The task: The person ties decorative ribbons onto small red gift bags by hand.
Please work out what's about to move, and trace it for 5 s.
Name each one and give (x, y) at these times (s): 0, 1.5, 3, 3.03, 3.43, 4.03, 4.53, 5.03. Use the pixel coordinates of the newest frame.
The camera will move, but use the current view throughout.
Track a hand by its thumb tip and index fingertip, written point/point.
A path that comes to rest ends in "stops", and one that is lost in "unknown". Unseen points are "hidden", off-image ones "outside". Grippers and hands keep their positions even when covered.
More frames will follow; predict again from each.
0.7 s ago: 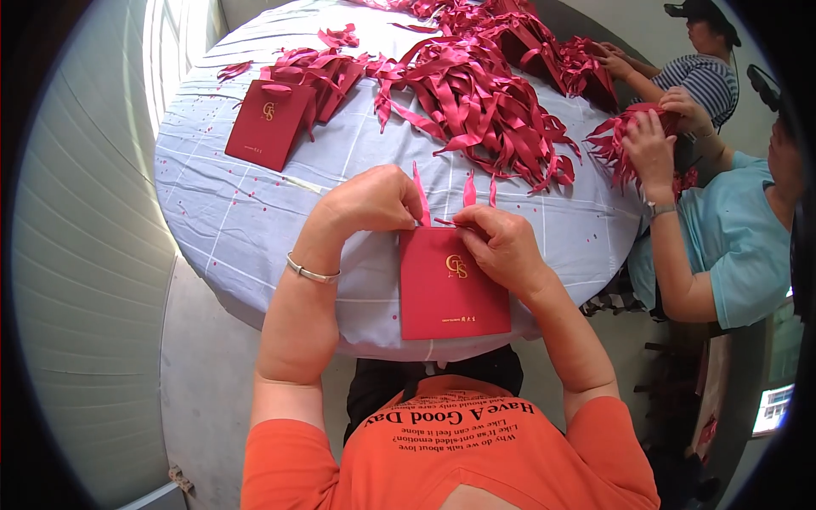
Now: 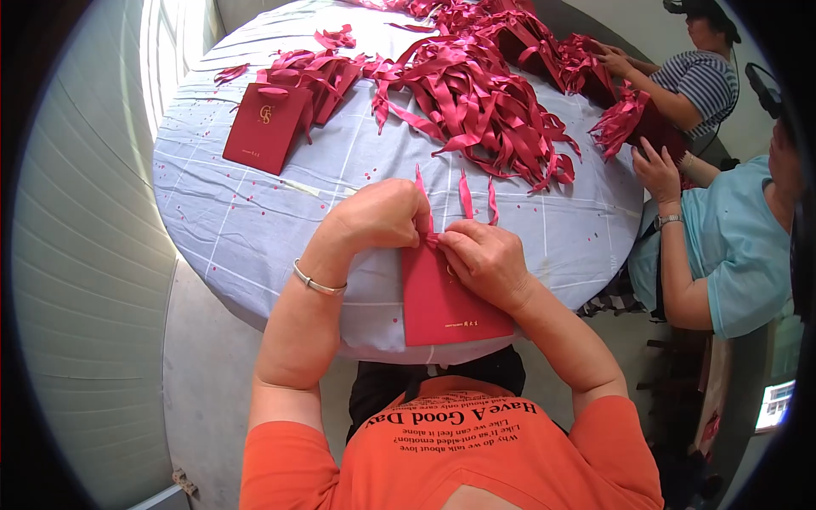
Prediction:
red gift bag with gold logo: (456, 291) (456, 291) (461, 290) (461, 291) (466, 295) (468, 300) (463, 311) (458, 317)
pink satin ribbon: (446, 227) (445, 224) (459, 208) (459, 209) (460, 201) (479, 281) (477, 290) (452, 242)
left hand: (407, 239)/(417, 234) (417, 239)/(419, 235) (414, 236)/(414, 235) (414, 236)/(415, 235) (420, 238)/(417, 233) (429, 255)/(431, 237) (426, 262)/(429, 246) (417, 272)/(419, 257)
right hand: (447, 245)/(446, 237) (450, 246)/(447, 241) (433, 254)/(441, 257) (431, 254)/(439, 256) (433, 247)/(446, 244) (448, 234)/(442, 231) (441, 249)/(429, 237) (432, 169)/(439, 155)

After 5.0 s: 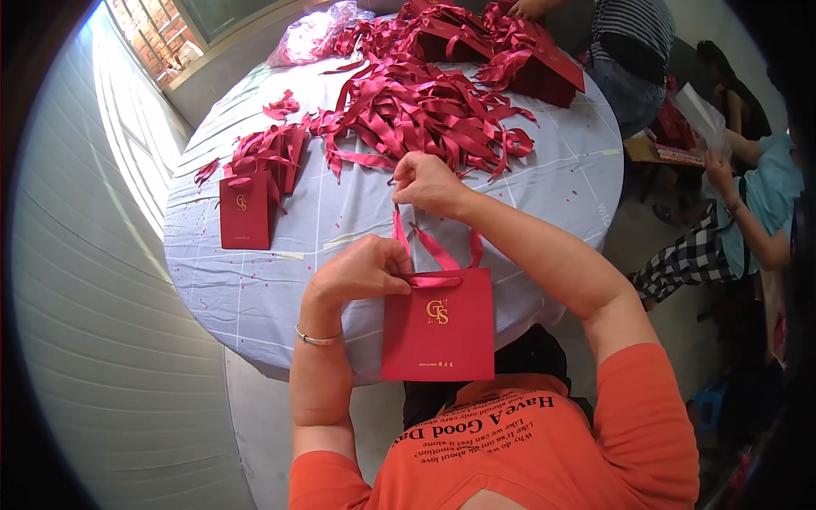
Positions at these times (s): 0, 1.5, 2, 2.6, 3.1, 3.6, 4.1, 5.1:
red gift bag with gold logo: (439, 324) (369, 168) (235, 209) (236, 220) (241, 215) stops
pink satin ribbon: (431, 255) (306, 126) (209, 169) (228, 191) (228, 191) hidden hidden hidden
left hand: (406, 293)/(404, 279) (348, 210)/(353, 227) (261, 221)/(270, 201) (248, 236)/(250, 209) (259, 228)/(271, 202) (251, 213)/(254, 201) (244, 218)/(249, 205) (376, 249)/(351, 226)
right hand: (395, 195)/(398, 180) (332, 96)/(337, 95) (231, 144)/(238, 141) (280, 151)/(279, 155) (382, 155)/(379, 153) (472, 213)/(472, 210) (428, 239)/(433, 231) (569, 248)/(557, 249)

